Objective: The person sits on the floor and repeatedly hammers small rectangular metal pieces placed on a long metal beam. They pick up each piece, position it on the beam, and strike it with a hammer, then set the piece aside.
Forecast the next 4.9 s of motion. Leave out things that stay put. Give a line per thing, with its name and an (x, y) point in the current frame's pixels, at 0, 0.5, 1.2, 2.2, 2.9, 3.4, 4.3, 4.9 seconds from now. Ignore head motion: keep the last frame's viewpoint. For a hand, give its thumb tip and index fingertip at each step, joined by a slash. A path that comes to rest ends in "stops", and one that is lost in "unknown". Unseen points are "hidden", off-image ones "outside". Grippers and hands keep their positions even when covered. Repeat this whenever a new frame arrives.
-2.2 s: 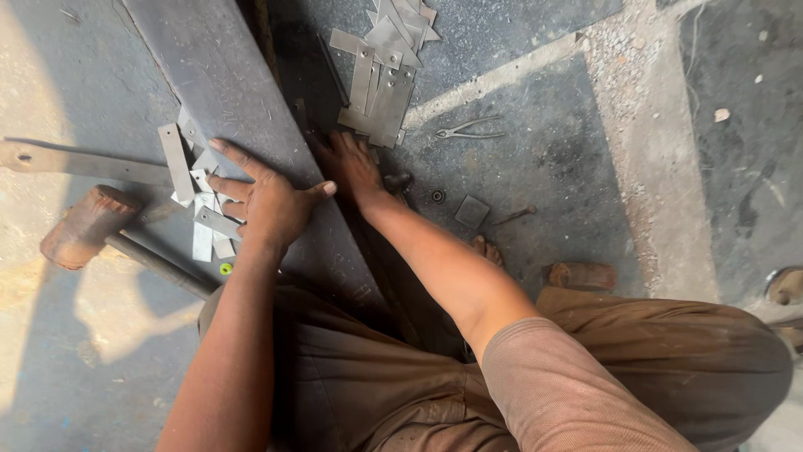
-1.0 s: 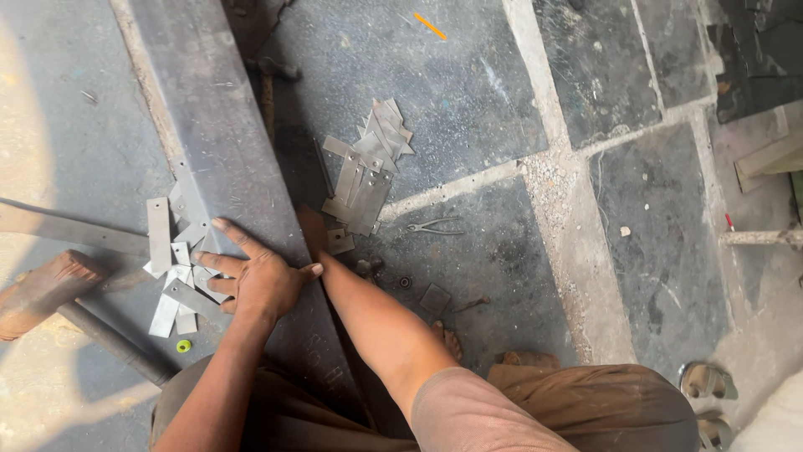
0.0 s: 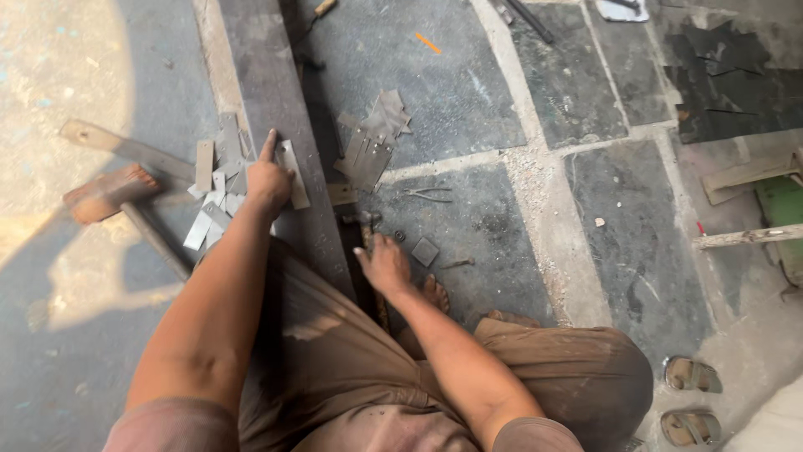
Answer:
ball-peen hammer with yellow patterned handle: (374, 266) (371, 258) (378, 157) (334, 147) (337, 174) (398, 277) (385, 265) (385, 265)
small metal strip with hole: (294, 175) (295, 177) (292, 189) (292, 194) (293, 190) hidden hidden hidden
left hand: (294, 173)/(269, 128) (304, 185)/(276, 134) (300, 199)/(272, 205) (300, 205)/(276, 216) (299, 200)/(277, 201) (258, 153)/(202, 169) (286, 144)/(251, 166) (284, 148)/(246, 168)
right hand: (355, 250)/(376, 236) (370, 285)/(374, 282) (375, 194)/(391, 162) (351, 203)/(369, 165) (346, 212)/(358, 190) (384, 280)/(404, 279) (349, 198)/(341, 187) (350, 198)/(345, 195)

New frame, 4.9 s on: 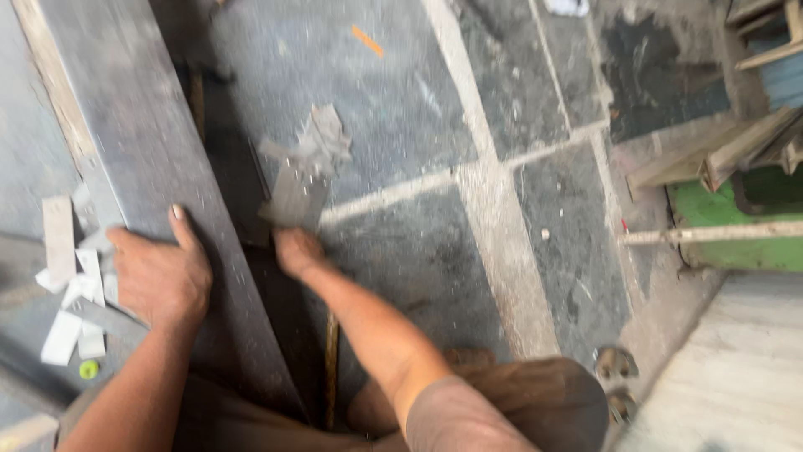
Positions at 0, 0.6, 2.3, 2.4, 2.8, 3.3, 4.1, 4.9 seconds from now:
ball-peen hammer with yellow patterned handle: (331, 348) (331, 348) (335, 323) (335, 324) (342, 311) (343, 315) (330, 250) (285, 291)
small metal strip with hole: hidden hidden (168, 234) (173, 243) (174, 234) (162, 233) (199, 261) (205, 266)
left hand: (181, 214)/(126, 246) (178, 204)/(120, 230) (187, 235)/(158, 199) (208, 228)/(188, 235) (179, 234)/(148, 219) (141, 239)/(144, 219) (200, 269)/(155, 268) (216, 277)/(173, 280)
right hand: (282, 243)/(275, 236) (364, 251)/(355, 242) (317, 374)/(325, 359) (323, 366)/(328, 350) (326, 310)/(339, 290) (320, 321)/(335, 310) (331, 309)/(338, 288) (286, 314)/(294, 276)

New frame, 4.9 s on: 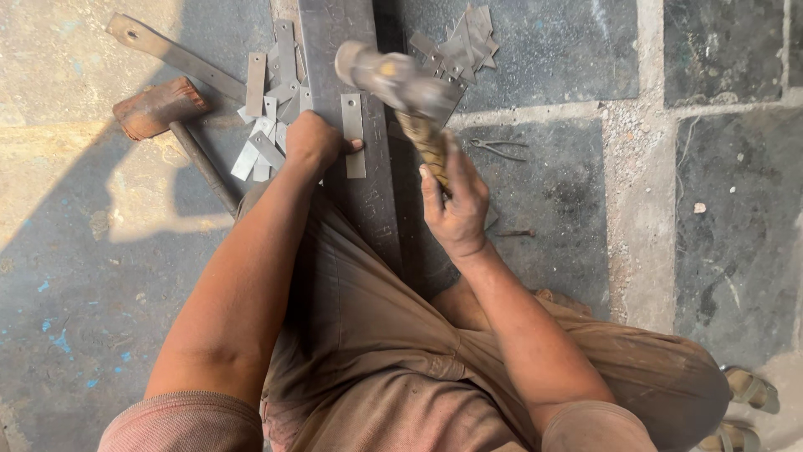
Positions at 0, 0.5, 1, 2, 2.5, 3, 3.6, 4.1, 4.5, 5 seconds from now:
ball-peen hammer with yellow patterned handle: (424, 136) (406, 124) (391, 129) (436, 197) (437, 211) stops
small metal strip with hole: (417, 130) (417, 130) (417, 130) (417, 130) (417, 130) (409, 135) (416, 147) (424, 160) (361, 74) (319, 81)
left hand: (360, 146)/(329, 142) (361, 145)/(329, 141) (360, 138)/(329, 137) (331, 89)/(255, 74) (398, 151)/(315, 86) (399, 151)/(312, 87) (397, 144)/(315, 78) (445, 185)/(444, 176) (389, 118)/(368, 111) (336, 100)/(329, 86)
right hand: (418, 164)/(437, 116) (413, 163)/(430, 116) (407, 174)/(415, 128) (427, 219)/(450, 227) (451, 194)/(463, 206) (436, 137)/(443, 120) (462, 145)/(455, 138) (477, 167)/(460, 163) (552, 134)/(614, 98) outside

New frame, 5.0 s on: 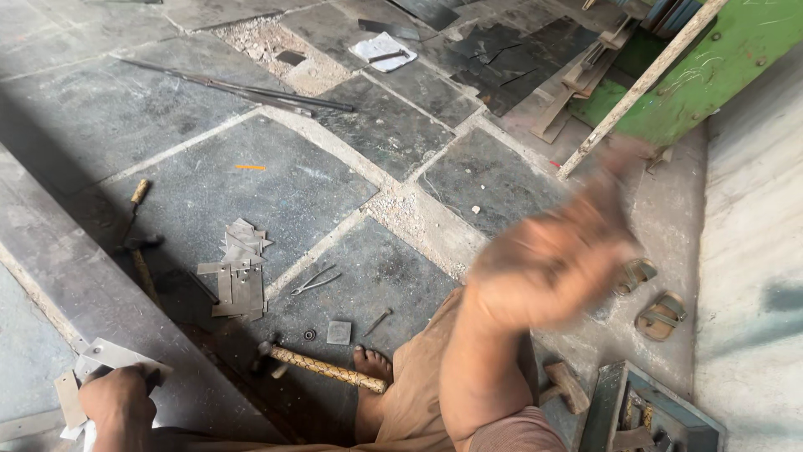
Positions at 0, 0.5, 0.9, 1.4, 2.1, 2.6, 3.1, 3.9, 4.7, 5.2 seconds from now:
ball-peen hammer with yellow patterned handle: (321, 368) (321, 368) (321, 368) (321, 368) (311, 364) (299, 356) (201, 338) (189, 327) (225, 343) (312, 378)
small metal strip with hole: (128, 360) (126, 357) (128, 355) (129, 353) (144, 367) (154, 377) (160, 378) (162, 378) (161, 376) hidden
left hand: (136, 362)/(125, 358) (139, 364)/(125, 358) (144, 364)/(140, 357) (142, 363)/(135, 354) (167, 363)/(159, 379) (161, 374)/(108, 392) (180, 378)/(151, 403) (183, 379)/(157, 401) (181, 378)/(156, 398) (147, 349)/(59, 370)
right hand: (617, 256)/(534, 236) (644, 360)/(587, 287) (577, 268)/(554, 216) (531, 276)/(476, 256) (299, 373)/(312, 339) (263, 356)/(284, 362) (183, 354)/(171, 317) (222, 349)/(193, 313) (244, 358)/(214, 323) (296, 388)/(313, 369)

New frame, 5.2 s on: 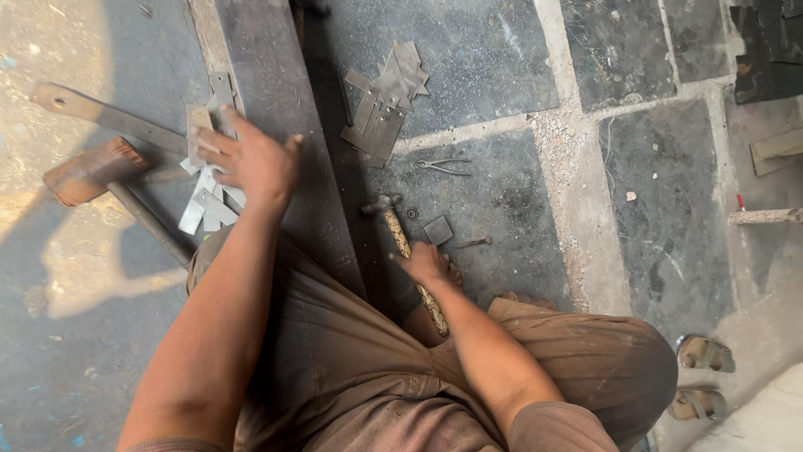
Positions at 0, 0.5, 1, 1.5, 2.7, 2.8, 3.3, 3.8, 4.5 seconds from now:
ball-peen hammer with yellow patterned handle: (409, 257) (408, 258) (408, 258) (408, 259) (360, 128) (386, 128) (347, 134) (334, 140) (403, 252)
small metal strip with hole: hidden hidden (391, 148) (302, 152) (301, 163) (300, 163) (300, 161) (301, 160) (273, 146)
left hand: (299, 140)/(221, 108) (347, 168)/(263, 106) (349, 166)/(266, 108) (301, 149)/(263, 145) (310, 165)/(264, 158) (310, 165)/(266, 160) (309, 164)/(264, 159) (309, 161)/(263, 155) (273, 148)/(253, 150)
right hand: (392, 256)/(410, 247) (371, 142)/(390, 151) (390, 150)/(393, 154) (375, 204)/(400, 201) (365, 166)/(379, 120) (380, 179)/(408, 134) (350, 178)/(369, 134) (346, 177)/(351, 131) (386, 242)/(390, 248)

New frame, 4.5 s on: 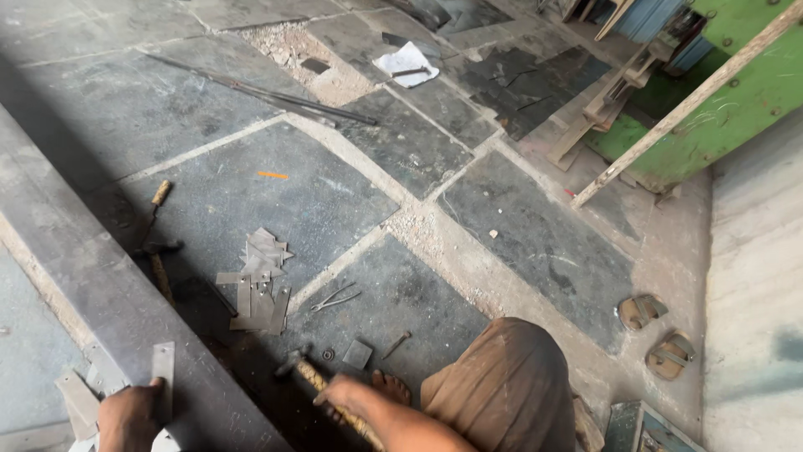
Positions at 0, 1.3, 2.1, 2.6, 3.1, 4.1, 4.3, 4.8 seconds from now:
ball-peen hammer with yellow patterned handle: (331, 398) (329, 383) (329, 383) (335, 377) (329, 394) (294, 301) (296, 275) (314, 389)
small metal strip with hole: (279, 313) (290, 307) (205, 363) (159, 370) (183, 379) stops
left hand: (163, 383)/(145, 396) (150, 351)/(115, 397) (216, 368)/(212, 376) (187, 375)/(182, 378) (193, 389)/(182, 397) (202, 375)/(130, 379) (193, 380)/(131, 374) (203, 378)/(154, 365)
right hand: (304, 399)/(312, 403) (287, 314)/(301, 310) (234, 377)/(231, 372) (368, 408)/(368, 391) (316, 411)/(332, 406) (292, 317)/(300, 332) (298, 312)/(302, 318) (289, 402)/(302, 387)

